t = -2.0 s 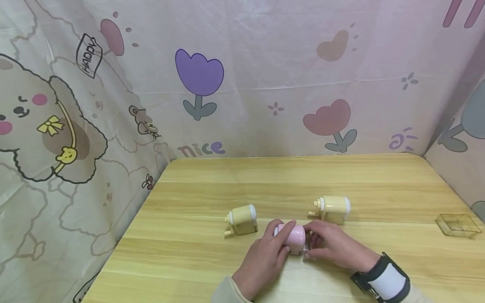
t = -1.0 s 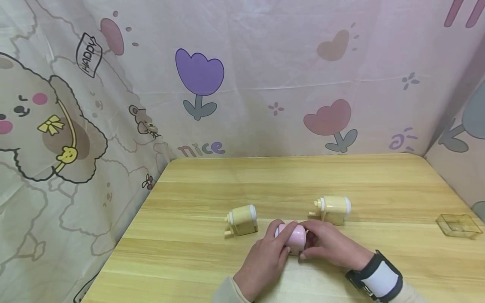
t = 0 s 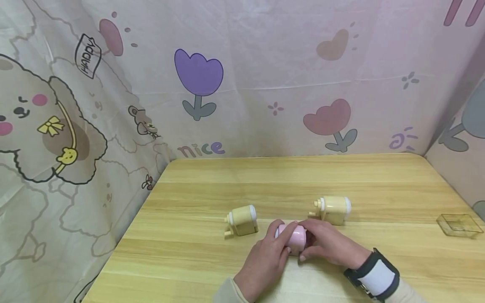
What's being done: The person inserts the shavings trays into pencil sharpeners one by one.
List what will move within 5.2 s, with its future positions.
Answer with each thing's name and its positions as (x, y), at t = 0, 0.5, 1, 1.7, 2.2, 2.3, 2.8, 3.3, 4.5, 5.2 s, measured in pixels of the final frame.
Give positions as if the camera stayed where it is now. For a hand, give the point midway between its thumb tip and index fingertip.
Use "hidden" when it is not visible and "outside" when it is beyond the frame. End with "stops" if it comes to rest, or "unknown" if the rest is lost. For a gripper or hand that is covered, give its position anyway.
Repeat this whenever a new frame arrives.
pink pencil sharpener: (293, 237) (293, 237) (293, 238) (294, 238) (293, 216) (293, 211) stops
clear yellowish shavings tray: (459, 225) (459, 225) (459, 225) (459, 225) (459, 225) (459, 225) (459, 225) (459, 225) (459, 225) (443, 224)
left hand: (291, 238) (290, 238) (290, 239) (289, 238) (289, 215) (289, 210) (290, 206) (283, 218) (285, 237) (285, 240)
right hand: (292, 248) (292, 249) (292, 249) (297, 248) (343, 239) (352, 233) (377, 222) (401, 216) (440, 223) (453, 220)

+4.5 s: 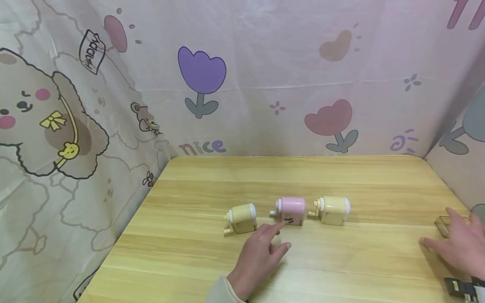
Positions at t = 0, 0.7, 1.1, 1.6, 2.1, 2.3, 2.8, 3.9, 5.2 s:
yellow pencil sharpener: (333, 210) (333, 210) (333, 210) (333, 210) (333, 210) (333, 210) (333, 210) (342, 206) (336, 233)
clear yellowish shavings tray: (447, 225) (442, 226) (433, 227) (399, 233) (372, 238) (366, 239) (358, 238) stops
left hand: (284, 236) (284, 239) (284, 240) (284, 240) (285, 241) (286, 242) (308, 240) (349, 205) (335, 236)
right hand: (439, 225) (452, 223) (442, 228) (400, 233) (373, 241) (367, 243) (360, 244) (360, 244) (358, 241)

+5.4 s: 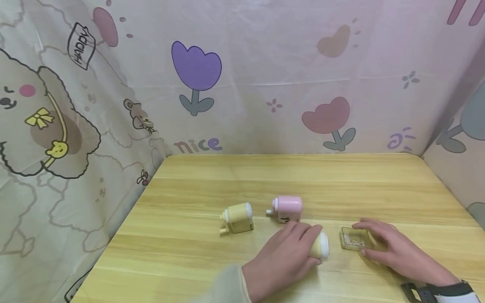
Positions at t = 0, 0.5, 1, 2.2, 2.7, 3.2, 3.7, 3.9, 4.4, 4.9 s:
yellow pencil sharpener: (318, 246) (291, 240) (291, 233) (296, 231) stops
clear yellowish shavings tray: (355, 239) (355, 239) (354, 239) (339, 240) (320, 238) (316, 239) (313, 239) stops
left hand: (317, 245) (292, 243) (291, 235) (287, 229) stops
right hand: (355, 241) (354, 240) (356, 242) (342, 244) (323, 241) (316, 242) (310, 240) (308, 241) (303, 240) (302, 243)

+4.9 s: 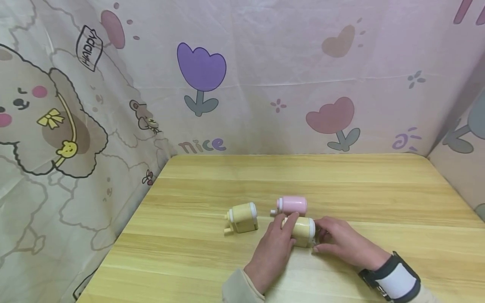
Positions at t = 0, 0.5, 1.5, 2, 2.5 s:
yellow pencil sharpener: (302, 231) (301, 231) (301, 230) (300, 231) (323, 233)
left hand: (293, 228) (293, 228) (293, 228) (293, 228) (315, 231)
right hand: (307, 243) (301, 235) (300, 233) (298, 236) (337, 238)

